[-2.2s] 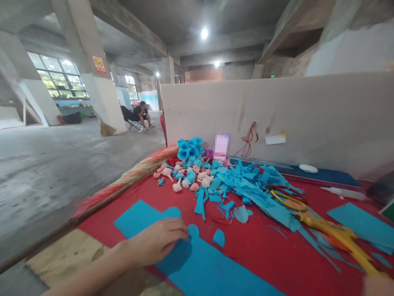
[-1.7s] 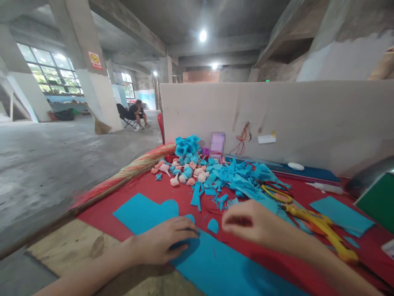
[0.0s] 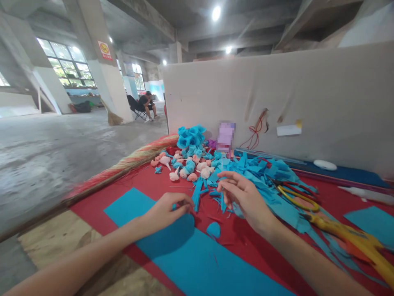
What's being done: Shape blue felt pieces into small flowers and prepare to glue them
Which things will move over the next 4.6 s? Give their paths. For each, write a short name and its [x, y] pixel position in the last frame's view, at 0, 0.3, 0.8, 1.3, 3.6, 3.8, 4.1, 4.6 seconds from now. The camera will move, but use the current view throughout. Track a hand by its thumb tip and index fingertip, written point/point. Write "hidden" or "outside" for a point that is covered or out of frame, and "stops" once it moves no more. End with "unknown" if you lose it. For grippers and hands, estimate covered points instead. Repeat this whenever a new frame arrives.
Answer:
thin stem with blue-wrapped end: [222, 192] [216, 224] [216, 224] [226, 206] [225, 229] [223, 229] hidden hidden
left hand: [190, 204]/[194, 209] [187, 212]/[194, 212] [212, 224]/[215, 231] [220, 217]/[216, 231] [221, 237]/[233, 238] [219, 241]/[237, 237] [198, 208]/[203, 210] [194, 219]/[199, 217]
right hand: [220, 177]/[216, 178] [212, 206]/[211, 210] [222, 208]/[221, 215] [242, 195]/[244, 206] unknown

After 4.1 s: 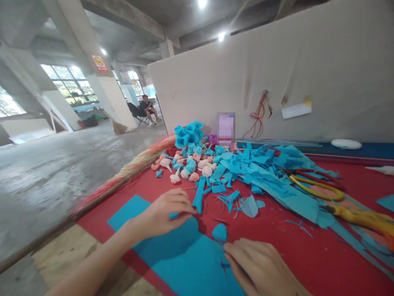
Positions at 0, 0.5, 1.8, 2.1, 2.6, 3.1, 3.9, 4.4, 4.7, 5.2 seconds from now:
thin stem with blue-wrapped end: hidden hidden hidden hidden [232, 291] [231, 293] [225, 291] [223, 282] [233, 260] [231, 250]
left hand: [191, 216]/[197, 217] [189, 228]/[195, 225] [220, 230]/[224, 234] [212, 227]/[215, 232] [212, 226]/[216, 230] [210, 229]/[215, 232] [207, 230]/[212, 235] [206, 230]/[211, 235] [207, 227]/[212, 229] [204, 222]/[206, 224]
right hand: [234, 253]/[226, 257] [231, 254]/[222, 257] [235, 253]/[227, 261] [246, 249]/[237, 257] [250, 269]/[236, 283] [247, 267]/[225, 285] [234, 254]/[231, 251] [243, 262]/[226, 260] [241, 247]/[233, 257] [235, 242]/[233, 254]

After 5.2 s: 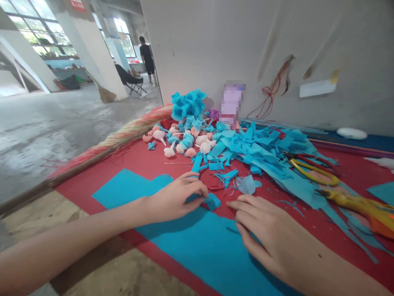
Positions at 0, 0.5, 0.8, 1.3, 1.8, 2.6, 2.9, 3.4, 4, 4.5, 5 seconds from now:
small blue felt petal: [212, 201] [213, 203] [214, 203] [213, 203] [207, 207] [276, 178] [304, 159] [279, 163] [290, 156] [276, 157] [292, 145]
thin stem with blue-wrapped end: [234, 230] [232, 263] [225, 250] [222, 246] [222, 247] [291, 187] [315, 174] [286, 172] [294, 163] [283, 163] [295, 152]
left hand: [204, 199]/[205, 201] [202, 201]/[208, 203] [201, 202]/[210, 205] [199, 204]/[211, 206] [198, 201]/[204, 204] [269, 166]/[287, 158] [255, 155]/[284, 170] [290, 178]/[282, 182] [263, 172]/[257, 170] [268, 185]/[264, 186] [245, 167]/[229, 180]
right hand: [242, 223]/[235, 234] [244, 243]/[230, 251] [240, 243]/[227, 248] [236, 252]/[228, 254] [238, 253]/[228, 257] [276, 214]/[257, 215] [335, 176]/[335, 227] [290, 174]/[301, 221] [291, 166]/[290, 192] [283, 168]/[282, 190] [293, 156]/[276, 160]

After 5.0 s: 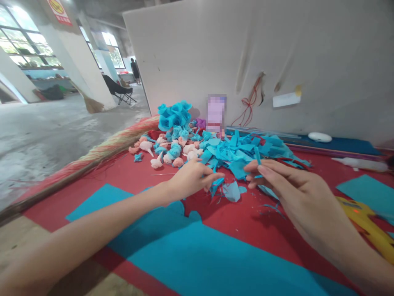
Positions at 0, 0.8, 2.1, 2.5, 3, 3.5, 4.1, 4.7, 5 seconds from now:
small blue felt petal: [256, 156] [234, 175] [253, 162] [248, 166] hidden hidden [287, 149] [270, 152] [267, 162]
thin stem with blue-wrapped end: [259, 163] [239, 181] [256, 167] [251, 171] hidden hidden [288, 160] [272, 162] [270, 174]
left hand: [223, 177]/[210, 190] [215, 151]/[212, 168] [230, 171]/[230, 162] [242, 189]/[240, 186] [225, 180]/[222, 187] [213, 158]/[210, 165] [201, 157]/[201, 162] [210, 166]/[208, 169] [232, 166]/[236, 174]
right hand: [257, 166]/[246, 170] [238, 187]/[233, 201] [251, 174]/[246, 180] [248, 174]/[250, 200] [252, 173]/[251, 185] [247, 173]/[254, 195] [266, 162]/[267, 191] [267, 167]/[278, 195] [270, 178]/[272, 212]

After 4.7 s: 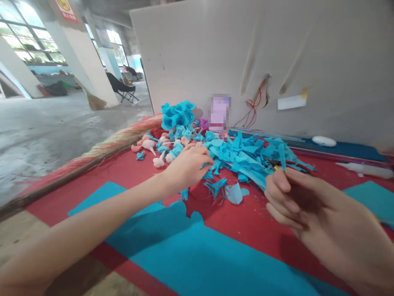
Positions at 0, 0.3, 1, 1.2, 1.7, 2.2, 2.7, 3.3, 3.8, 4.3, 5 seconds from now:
small blue felt petal: [282, 155] [279, 165] [257, 182] [258, 178] [258, 172] [262, 170] [268, 169] [265, 172] [267, 181] stops
thin stem with blue-wrapped end: [284, 165] [282, 177] [261, 189] [261, 185] [262, 180] [265, 177] [274, 175] [278, 181] [269, 191] [268, 192] [265, 193]
left hand: [215, 166]/[212, 170] [242, 168]/[245, 177] [226, 155]/[221, 169] [209, 162]/[204, 170] [215, 165]/[215, 168] [247, 171]/[256, 183] [250, 176]/[263, 183] [253, 172]/[252, 175] [257, 183]/[261, 187] [266, 187]/[260, 199] [263, 182]/[260, 198]
right hand: [279, 170]/[290, 199] [282, 182]/[283, 217] [260, 192]/[264, 226] [263, 190]/[268, 224] [264, 174]/[246, 195] [264, 181]/[263, 208] [273, 180]/[270, 215] [279, 188]/[285, 228] [273, 188]/[275, 227] [267, 199]/[288, 240] [267, 197]/[280, 239]

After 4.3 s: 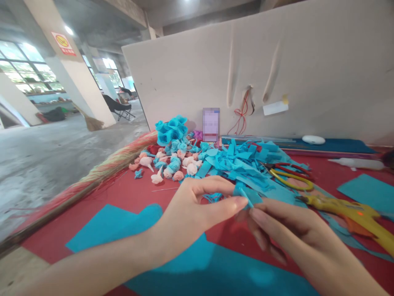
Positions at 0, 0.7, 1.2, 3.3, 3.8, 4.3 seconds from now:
small blue felt petal: [247, 195] [248, 197] [250, 194] [259, 224] [265, 222] [263, 219]
thin stem with blue-wrapped end: [251, 204] [248, 205] [252, 206] [263, 232] [268, 234] hidden
left hand: [245, 200]/[242, 212] [243, 196]/[242, 211] [255, 211]/[254, 208] [251, 229]/[252, 227] [258, 233]/[259, 231] [253, 228]/[257, 230]
right hand: [249, 211]/[272, 249] [248, 210]/[265, 249] [253, 214]/[263, 252] unknown

